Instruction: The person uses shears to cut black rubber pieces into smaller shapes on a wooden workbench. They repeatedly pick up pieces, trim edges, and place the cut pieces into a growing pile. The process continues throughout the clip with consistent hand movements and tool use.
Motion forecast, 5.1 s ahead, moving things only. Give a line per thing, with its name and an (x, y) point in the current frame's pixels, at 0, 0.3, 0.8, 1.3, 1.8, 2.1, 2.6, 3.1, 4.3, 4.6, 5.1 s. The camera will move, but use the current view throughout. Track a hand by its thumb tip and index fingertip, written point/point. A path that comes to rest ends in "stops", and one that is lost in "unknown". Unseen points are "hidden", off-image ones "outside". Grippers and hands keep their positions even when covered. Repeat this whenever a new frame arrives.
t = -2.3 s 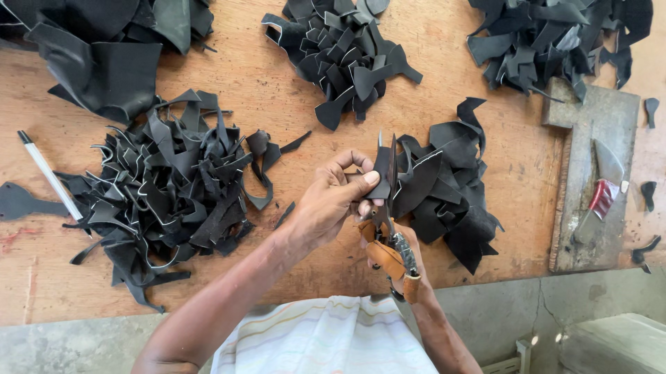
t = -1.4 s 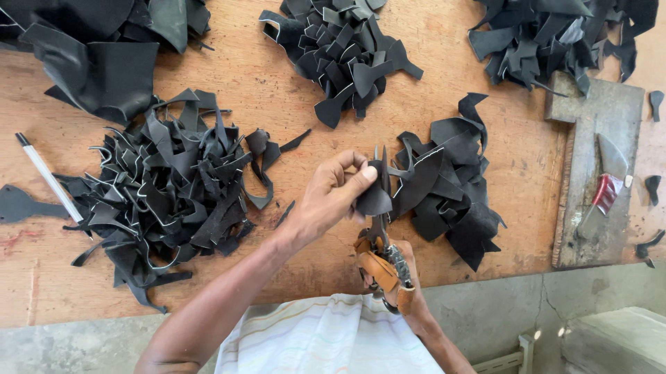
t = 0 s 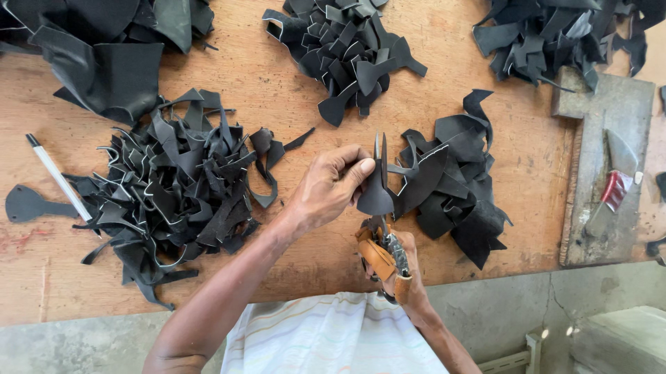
shears with wrapped handles: (381, 229) (364, 246) (384, 227) (409, 222) (409, 217) (415, 219) (429, 206) (438, 208) (403, 222) (395, 230) (388, 215)
small paddle-shaped rubber piece: (375, 195) (360, 217) (380, 97) (371, 43) stops
pointed white-edged rubber piece: (421, 177) (421, 177) (421, 177) (421, 177) (421, 177) (421, 177) (415, 162) (381, 126) (382, 148) (370, 122) (387, 135)
left hand: (374, 164)/(373, 177) (358, 191)/(355, 201) (357, 112)/(351, 95) (364, 156)/(370, 147) (336, 195)/(342, 151) (255, 145)/(233, 109) (390, 202)/(373, 174) (379, 170)/(365, 160) (363, 171)/(362, 166) (346, 153)/(345, 145) (329, 134)/(342, 104)
right hand: (366, 246)/(363, 253) (353, 269)/(353, 258) (378, 246)/(364, 251) (391, 236)/(384, 243) (389, 234)/(382, 241) (394, 238)/(390, 233) (414, 223)/(407, 229) (421, 227)/(411, 229) (387, 250)/(387, 245) (380, 259)/(377, 249) (368, 237)/(369, 235)

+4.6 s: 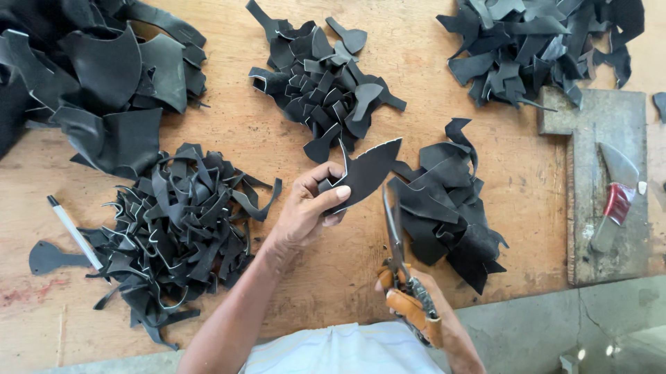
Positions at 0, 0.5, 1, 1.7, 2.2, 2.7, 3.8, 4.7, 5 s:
shears with wrapped handles: (400, 265) (393, 249) (386, 242) (384, 235) (385, 232) (385, 234) (390, 229) stops
pointed white-edged rubber piece: (364, 172) (386, 176) (377, 172) (373, 176) (376, 175) (377, 176) (379, 185) (378, 190) (380, 191)
left hand: (347, 193)/(347, 185) (329, 179)/(344, 146) (369, 183)/(357, 178) (368, 181)/(362, 165) (370, 180)/(363, 163) (371, 181)/(367, 164) (370, 177)/(374, 168) (372, 182)/(377, 173) (374, 181)/(378, 175)
right hand: (385, 294)/(382, 284) (373, 271)/(374, 269) (367, 265)/(365, 256) (366, 259)/(368, 244) (365, 253)/(369, 243) (368, 253)/(367, 250) (370, 248)/(370, 239) (372, 254)/(376, 251) (372, 249)/(374, 244)

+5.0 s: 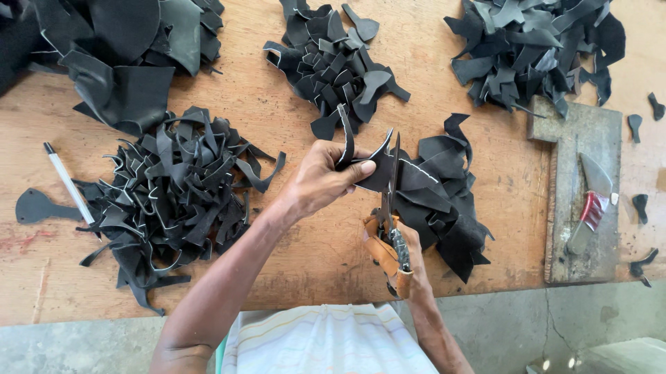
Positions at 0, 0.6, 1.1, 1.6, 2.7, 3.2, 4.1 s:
shears with wrapped handles: (387, 220) (391, 228) (381, 237) (380, 236) (382, 225) (386, 226) (389, 226)
pointed white-edged rubber piece: (384, 170) (378, 176) (362, 169) (365, 147) (372, 149) (377, 148) (382, 153)
left hand: (374, 168)/(378, 164) (374, 173)/(378, 169) (360, 181)/(357, 170) (353, 164)/(359, 150) (366, 173)/(372, 152) (370, 170)/(377, 154) (375, 172)/(384, 149)
right hand: (364, 237)/(366, 233) (374, 254)/(374, 248) (365, 262)/(369, 262) (362, 254)/(368, 262) (362, 248)/(364, 240) (367, 245)/(371, 245) (366, 241)/(366, 234)

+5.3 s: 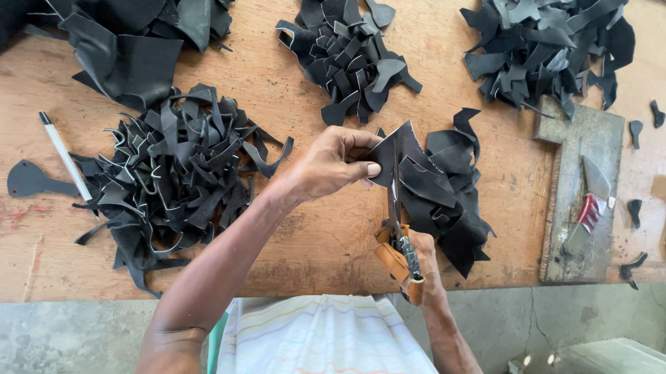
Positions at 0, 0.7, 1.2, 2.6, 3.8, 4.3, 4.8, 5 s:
shears with wrapped handles: (396, 226) (391, 223) (397, 223) (385, 232) (394, 224) (391, 226) (382, 234) (381, 233)
pointed white-edged rubber piece: (393, 155) (393, 170) (393, 171) (389, 179) (392, 178) (379, 181) (372, 177) (368, 163)
left hand: (380, 171)/(392, 152) (385, 175)/(381, 164) (388, 170)/(383, 162) (387, 174)/(389, 177) (389, 197)/(386, 171) (386, 206)/(383, 176) (382, 176)/(385, 164) (379, 168)/(381, 161)
right hand: (381, 248)/(387, 251) (374, 249)/(374, 240) (377, 245)/(381, 241) (371, 246)/(365, 244) (369, 240)/(371, 234) (368, 243)/(367, 235) (358, 245)/(361, 241) (360, 249)/(362, 242)

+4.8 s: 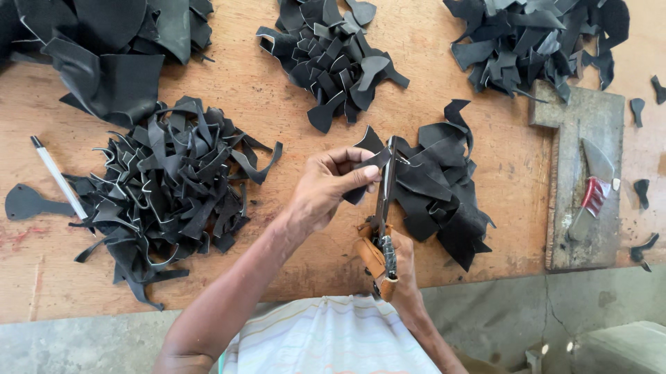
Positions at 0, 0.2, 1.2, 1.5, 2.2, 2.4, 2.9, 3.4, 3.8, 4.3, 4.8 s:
shears with wrapped handles: (381, 231) (378, 230) (376, 231) (373, 232) (401, 216) (400, 219) (391, 221) (387, 222) (394, 254) (370, 259) (385, 234)
pointed white-edged rubber piece: (365, 175) (360, 161) (351, 170) (345, 171) (310, 176) (300, 178) (273, 182) (270, 170) (305, 191) (369, 144) (357, 139)
forked rubber offcut: (369, 140) (369, 140) (369, 140) (369, 140) (378, 170) (367, 171) (278, 170) (282, 181) (269, 181) (249, 181) (249, 181)
left hand: (375, 173)/(377, 161) (371, 166)/(373, 158) (362, 178)/(362, 176) (360, 178)/(359, 178) (370, 165)/(377, 158) (361, 179)/(364, 164) (270, 188)/(269, 177) (274, 180)/(264, 158) (307, 195)/(303, 182) (380, 153)/(372, 131) (357, 142)/(360, 131)
right hand: (357, 243)/(360, 239) (358, 248)/(361, 240) (359, 246)/(363, 248) (359, 254)/(361, 258) (383, 236)/(380, 234) (383, 236)/(379, 237) (373, 236)/(371, 242) (367, 239)/(367, 240) (368, 276)/(370, 268) (352, 283)/(352, 279) (372, 260)/(364, 253)

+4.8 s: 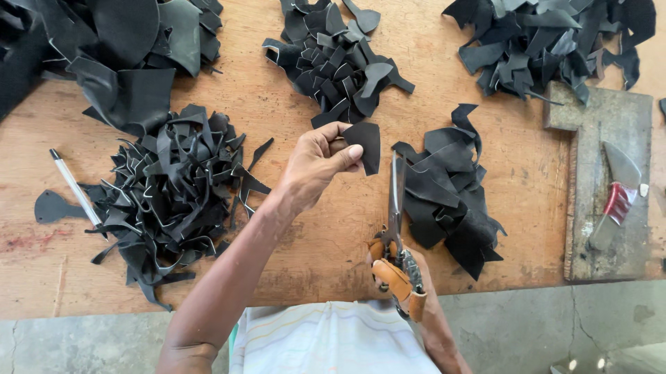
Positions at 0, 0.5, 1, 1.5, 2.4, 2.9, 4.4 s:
shears with wrapped handles: (393, 239) (386, 233) (388, 231) (391, 234) (390, 240) (392, 223) (398, 221)
pointed white-edged rubber piece: (363, 144) (370, 151) (373, 154) (377, 156) (378, 158) (383, 166) (387, 170)
left hand: (364, 147)/(366, 136) (373, 163)/(370, 146) (374, 163)/(371, 149) (375, 163)/(375, 150) (378, 162)/(377, 156) (382, 170)/(380, 167) (382, 173)/(385, 166)
right hand: (380, 265)/(373, 258) (368, 261)/(371, 252) (369, 255)/(378, 254) (377, 254)/(376, 250) (381, 260)/(379, 260) (375, 245)/(373, 238) (380, 241)/(379, 242)

